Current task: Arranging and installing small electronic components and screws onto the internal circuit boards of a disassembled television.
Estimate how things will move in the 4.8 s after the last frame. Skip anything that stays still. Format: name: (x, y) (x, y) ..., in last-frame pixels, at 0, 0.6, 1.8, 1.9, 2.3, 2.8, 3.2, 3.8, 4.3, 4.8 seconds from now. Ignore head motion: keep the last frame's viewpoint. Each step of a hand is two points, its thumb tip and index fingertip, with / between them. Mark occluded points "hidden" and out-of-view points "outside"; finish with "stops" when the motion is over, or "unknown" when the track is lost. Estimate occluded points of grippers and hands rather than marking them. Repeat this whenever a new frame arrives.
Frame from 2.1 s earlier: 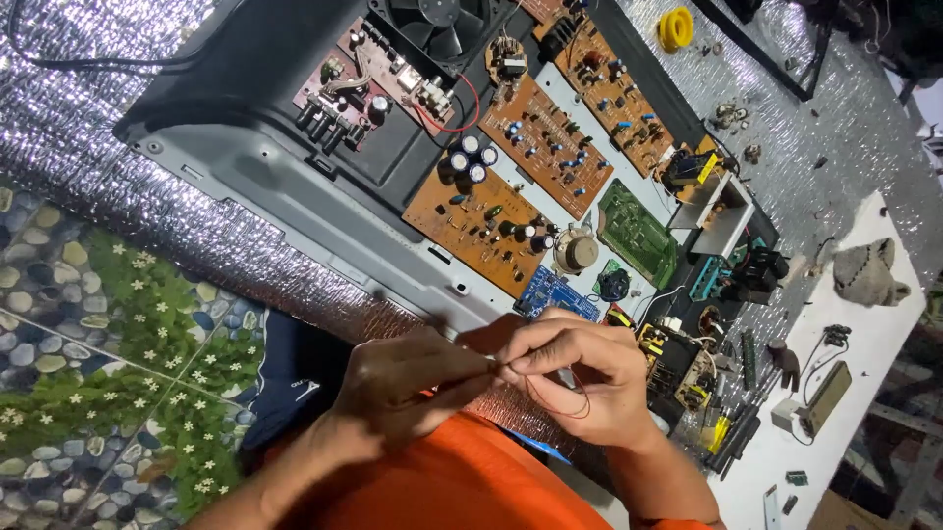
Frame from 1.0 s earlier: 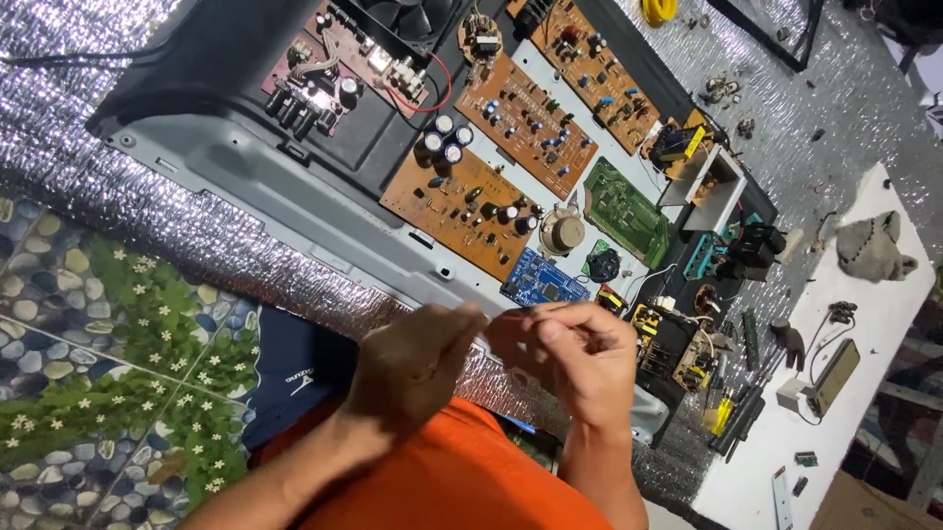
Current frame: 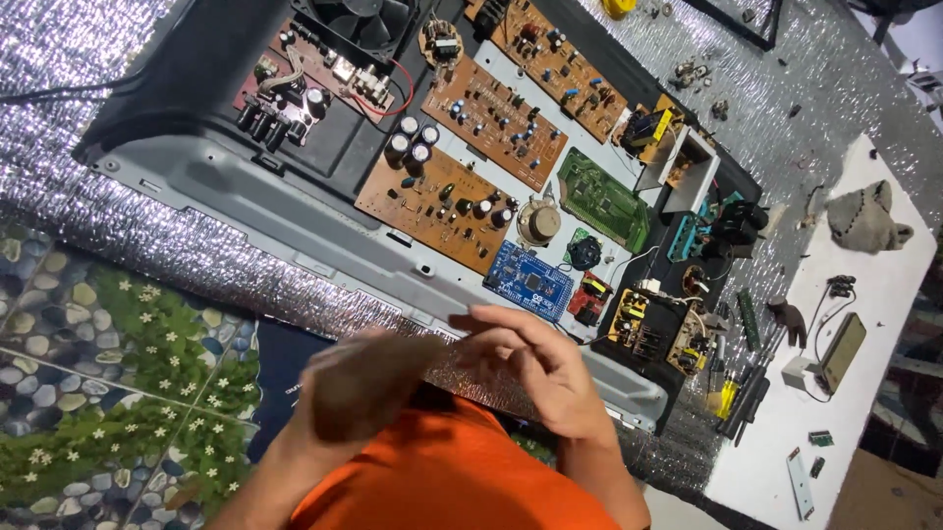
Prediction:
thin red wire: (481, 325) (513, 351) (585, 294) (574, 291) hidden hidden hidden hidden hidden hidden
left hand: (423, 376)/(435, 351) (454, 413)/(469, 387) (422, 397)/(433, 381) (423, 391)/(432, 377) (339, 295)/(349, 292) (308, 268)/(311, 257) (335, 231)/(321, 201) (353, 227)/(338, 194) (348, 224)/(332, 191) (344, 222)/(334, 190)
right hand: (509, 351)/(474, 311) (529, 311)/(532, 293) (626, 248)/(623, 236) (634, 242)/(631, 233) (537, 195)/(544, 170) (443, 162)/(438, 120) (443, 155)/(434, 111) (438, 152)/(433, 116) (440, 153)/(431, 117) (433, 145)/(424, 111)

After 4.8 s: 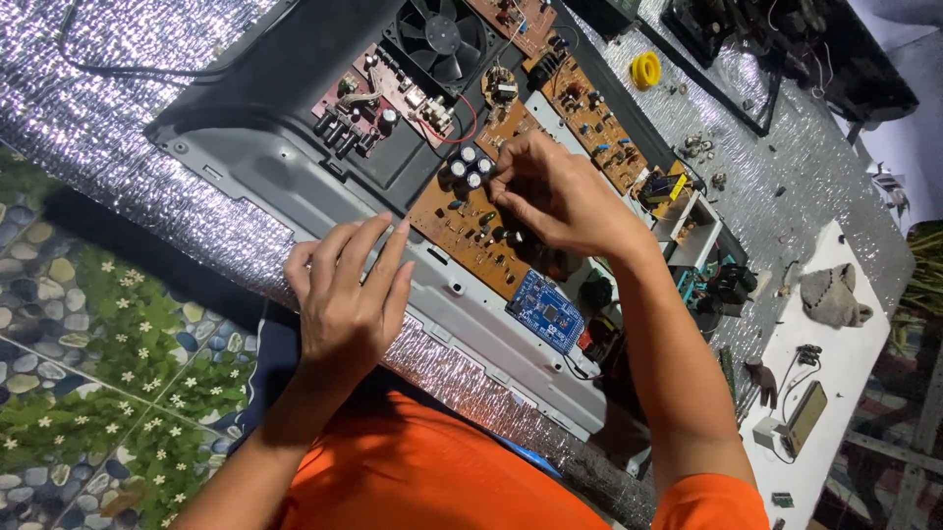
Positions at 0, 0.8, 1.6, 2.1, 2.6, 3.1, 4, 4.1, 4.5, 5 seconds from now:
right hand: (496, 198)/(496, 170) (499, 208)/(489, 201) (537, 216)/(535, 200) (519, 213)/(516, 196) (526, 215)/(520, 196) (523, 206)/(519, 196) (509, 208)/(515, 183) (507, 207)/(516, 184) (503, 210)/(515, 189) (501, 208)/(505, 196)

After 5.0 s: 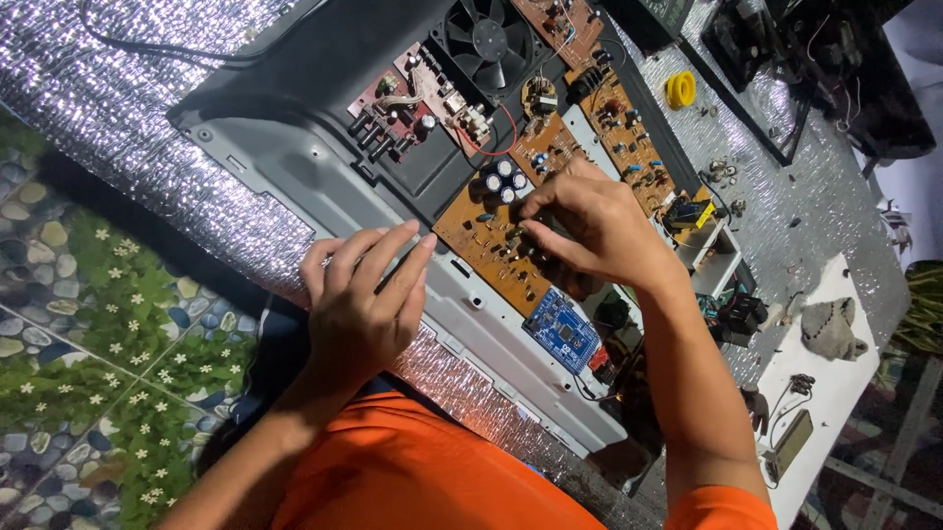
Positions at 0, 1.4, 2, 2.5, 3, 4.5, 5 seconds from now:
left hand: (417, 268)/(436, 237) (414, 268)/(434, 241) (413, 267)/(433, 240) (412, 271)/(434, 241) (415, 267)/(435, 238) (478, 284)/(483, 273) (481, 282)/(483, 275)
right hand: (527, 223)/(532, 212) (530, 232)/(531, 219) (524, 223)/(525, 212) (520, 224)/(524, 213) (516, 226)/(518, 215) (514, 226)/(513, 221) (536, 250)/(519, 219)

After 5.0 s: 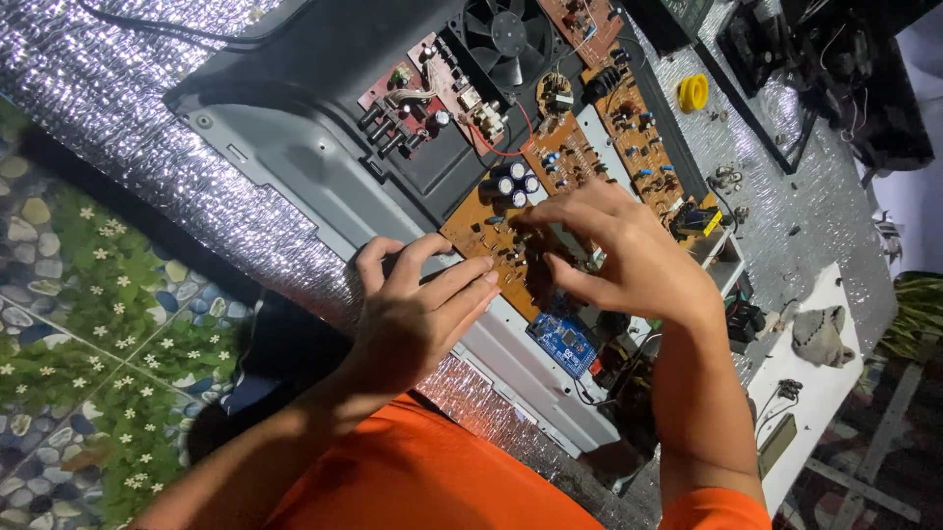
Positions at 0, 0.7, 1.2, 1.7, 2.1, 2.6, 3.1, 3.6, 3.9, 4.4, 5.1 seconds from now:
right hand: (545, 254)/(528, 221) (540, 240)/(531, 213) (536, 241)/(529, 216) (540, 235)/(524, 219) (540, 238)/(520, 222) (541, 236)/(521, 225) (536, 227)/(525, 217) (533, 224)/(530, 208) (532, 221)/(533, 208) (536, 222)/(534, 209) (535, 229)/(520, 221)

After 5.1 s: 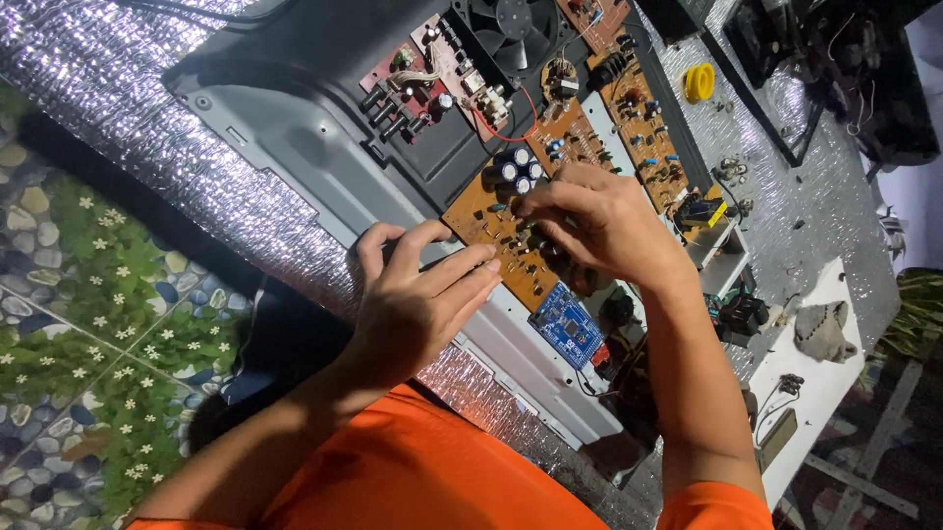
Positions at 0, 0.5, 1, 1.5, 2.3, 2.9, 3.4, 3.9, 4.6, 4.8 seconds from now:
thin red wire: hidden hidden hidden hidden hidden hidden (641, 250) (620, 254) (609, 246) (607, 245)
left hand: (486, 273)/(491, 268) (487, 274)/(490, 270) (482, 324)/(492, 309) (416, 314)/(383, 358) (198, 290)/(200, 314) (215, 321)/(214, 330) (220, 329)/(219, 338) (227, 331)/(222, 329) stops
right hand: (539, 217)/(525, 209) (540, 214)/(528, 207) (674, 209)/(671, 195) (655, 225)/(656, 208) (627, 169)/(629, 168) (661, 190)/(653, 173) (676, 197)/(690, 167) (633, 202)/(637, 183) (617, 175)/(623, 153) (614, 171)/(620, 152)

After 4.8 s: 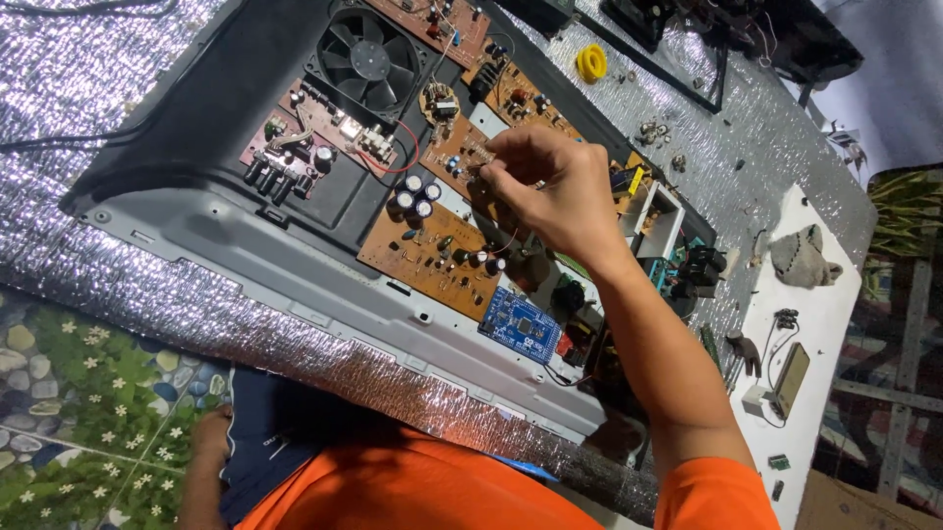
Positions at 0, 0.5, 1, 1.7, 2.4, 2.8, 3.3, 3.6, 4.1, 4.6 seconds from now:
thin red wire: (508, 241) (499, 244) (498, 248) (524, 260) (527, 260) (525, 262) (521, 263) (518, 269) stops
left hand: (244, 417)/(241, 413) (246, 415)/(243, 417) (247, 415)/(242, 413) (249, 416)/(241, 416) (249, 421)/(241, 423) (248, 419)/(244, 421) (247, 419)/(245, 416) (249, 418)/(243, 424) stops
right hand: (489, 170)/(487, 152) (474, 169)/(472, 146) (471, 168)/(472, 143) (524, 205)/(525, 187) (526, 203)/(531, 190) (521, 204)/(524, 193) (515, 204)/(517, 187) stops

